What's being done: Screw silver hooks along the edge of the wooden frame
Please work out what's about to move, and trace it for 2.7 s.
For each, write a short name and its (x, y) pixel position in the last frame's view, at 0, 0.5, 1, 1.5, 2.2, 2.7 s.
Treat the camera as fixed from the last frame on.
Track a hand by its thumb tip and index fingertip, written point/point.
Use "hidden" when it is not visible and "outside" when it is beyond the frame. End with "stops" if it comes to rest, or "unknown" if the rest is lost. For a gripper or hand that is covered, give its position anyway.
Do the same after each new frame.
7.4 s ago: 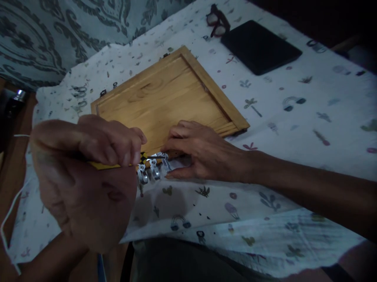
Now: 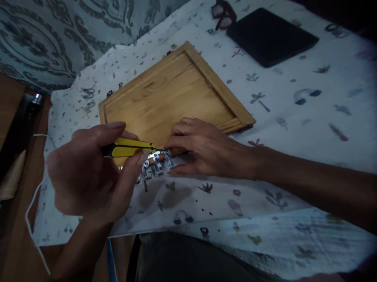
yellow and black screwdriver: (132, 147) (129, 142) (125, 140) (120, 143) (117, 142) (121, 144)
left hand: (135, 175)/(132, 150) (142, 149)/(123, 116) (136, 145)/(127, 114) (134, 147)/(121, 116) (132, 149)/(118, 115) unknown

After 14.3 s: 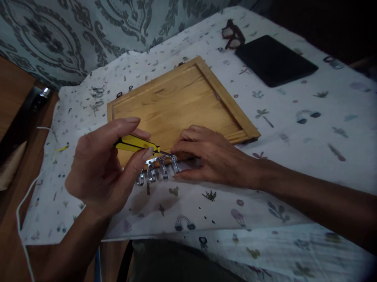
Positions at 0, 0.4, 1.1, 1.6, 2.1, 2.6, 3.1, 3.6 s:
yellow and black screwdriver: (138, 145) (142, 144) (147, 142) (147, 143) (144, 141) stops

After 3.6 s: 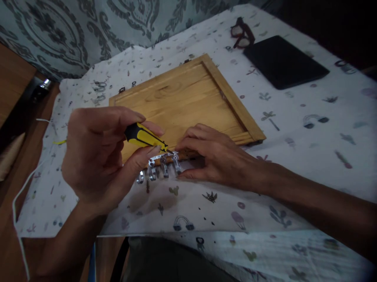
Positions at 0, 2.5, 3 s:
yellow and black screwdriver: (147, 138) (138, 139) (144, 139)
left hand: (160, 145)/(154, 127) (147, 151)/(147, 163) (157, 137)/(146, 139)

